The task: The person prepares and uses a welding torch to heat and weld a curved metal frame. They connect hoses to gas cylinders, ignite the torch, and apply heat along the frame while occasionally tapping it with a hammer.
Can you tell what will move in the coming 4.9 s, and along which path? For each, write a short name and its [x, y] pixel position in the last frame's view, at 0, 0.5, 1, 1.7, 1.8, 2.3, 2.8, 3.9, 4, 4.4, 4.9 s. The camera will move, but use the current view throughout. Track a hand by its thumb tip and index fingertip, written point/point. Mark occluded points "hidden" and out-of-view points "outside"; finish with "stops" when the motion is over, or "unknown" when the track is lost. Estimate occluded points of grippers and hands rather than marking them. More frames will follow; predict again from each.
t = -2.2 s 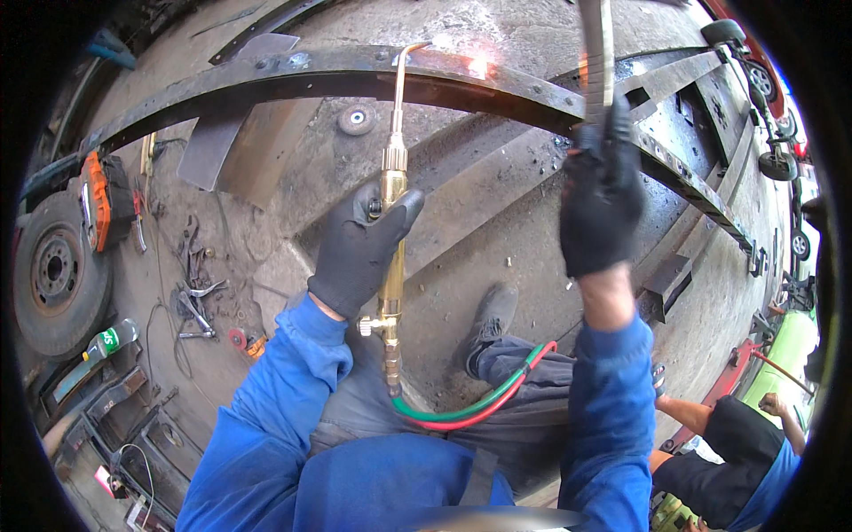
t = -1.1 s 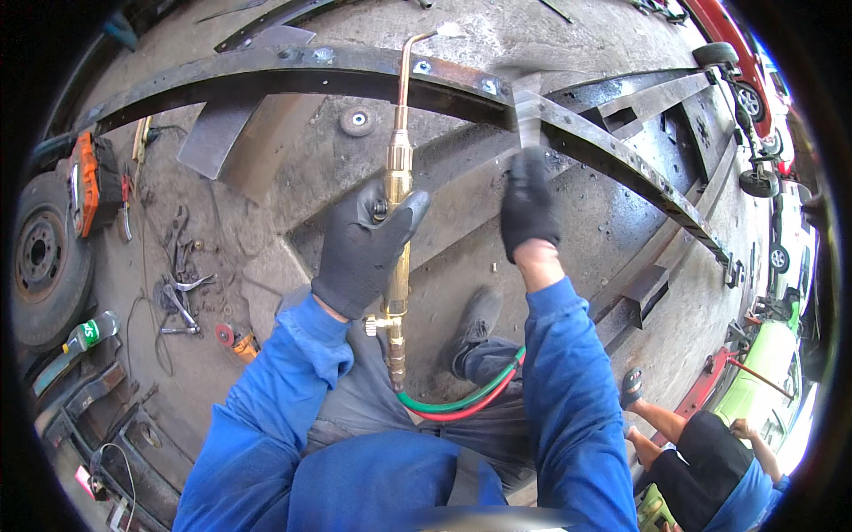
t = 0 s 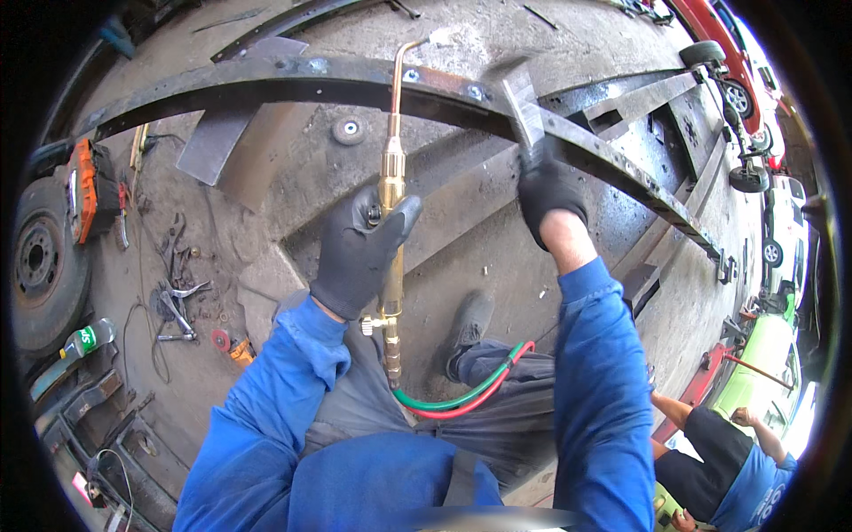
brass welding torch with hoses: [391, 213] [392, 209] [386, 206] [393, 206] [391, 204] [379, 208] [357, 210] [398, 215] [411, 222] [433, 233] [438, 235]
steel hammer: [524, 112] [523, 105] [543, 44] [529, 136] [510, 183] [436, 238] [453, 227] [430, 236] [437, 238] [513, 262] [498, 248]
left hand: [414, 207]/[405, 221] [414, 201]/[406, 214] [409, 196]/[400, 211] [410, 194]/[411, 206] [404, 191]/[410, 205] [393, 189]/[398, 204] [366, 199]/[377, 211] [409, 206]/[416, 226] [425, 208]/[431, 228] [453, 191]/[451, 223] [461, 200]/[452, 227]
right hand: [541, 132]/[559, 134] [532, 134]/[546, 136] [553, 105]/[564, 117] [525, 181]/[537, 189] [505, 224]/[515, 232] [448, 267]/[455, 252] [487, 156]/[480, 147] [431, 253]/[451, 238] [437, 255]/[451, 245] [510, 296]/[512, 291] [500, 287]/[507, 276]

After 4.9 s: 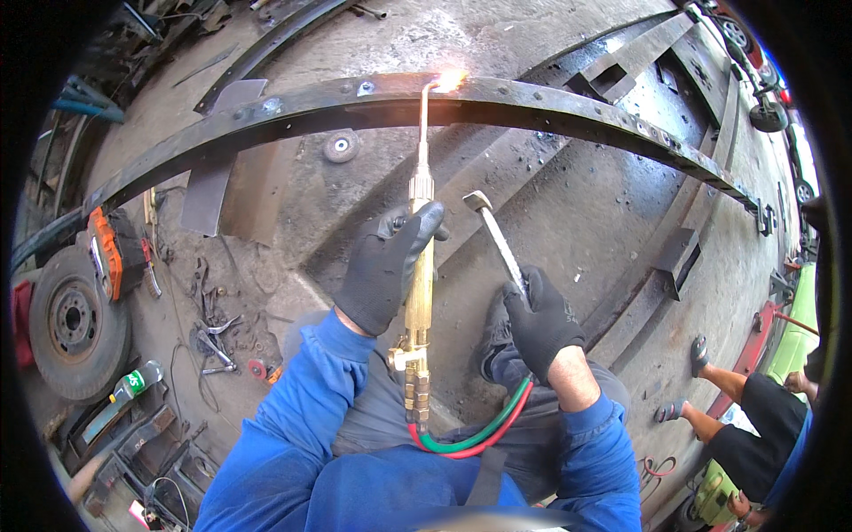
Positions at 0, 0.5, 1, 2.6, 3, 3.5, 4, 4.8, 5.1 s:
brass welding torch with hoses: [421, 253] [416, 249] [421, 216] [551, 227] [549, 229] [544, 231] [544, 232] [536, 234] [529, 230]
steel hammer: [503, 247] [499, 246] [563, 256] [631, 292] [628, 294] [626, 292] [625, 291] [616, 293] [608, 299]
left hand: [435, 211]/[438, 239] [428, 209]/[434, 238] [438, 178]/[435, 199] [547, 348]/[550, 307] [545, 353]/[549, 310] [546, 356]/[548, 310] [544, 354]/[541, 315] [539, 250]/[532, 238] [548, 231]/[553, 244]
right hand: [509, 290]/[519, 275] [510, 290]/[517, 276] [512, 305]/[508, 273] [591, 327]/[589, 302] [588, 333]/[585, 307] [585, 332]/[583, 309] [586, 333]/[581, 310] [574, 338]/[572, 313] [565, 339]/[563, 316]

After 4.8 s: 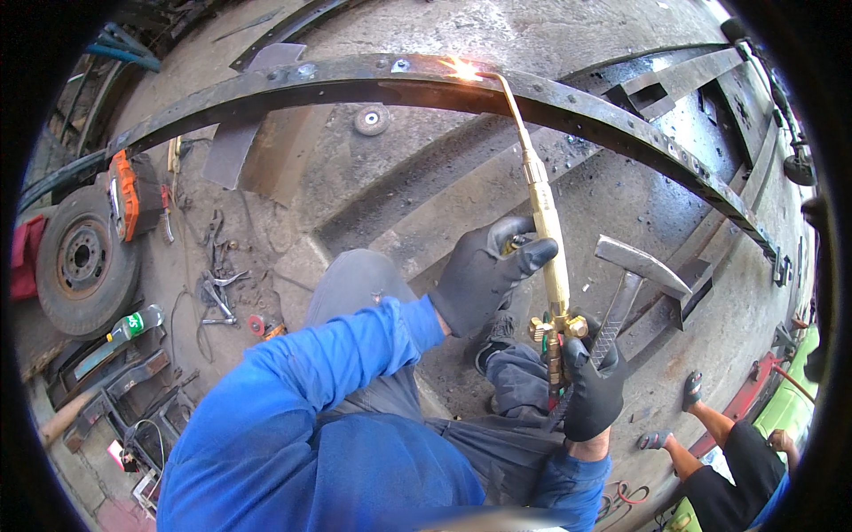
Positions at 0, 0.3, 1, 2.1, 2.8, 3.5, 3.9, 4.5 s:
brass welding torch with hoses: [549, 233] [543, 228] [524, 237] [518, 239] stops
steel hammer: [619, 307] [610, 311] [625, 289] [622, 271] [619, 268] stops
left hand: [548, 249]/[544, 237] [561, 231]/[565, 246] [538, 230]/[544, 252] [531, 234]/[536, 254] [532, 228]/[535, 249] [531, 236]/[534, 256] [530, 236]/[534, 254] [533, 229]/[535, 247]
right hand: [570, 343]/[573, 319] [560, 343]/[563, 320] [591, 311]/[590, 290] [590, 292]/[590, 273] [586, 289]/[587, 271] stops

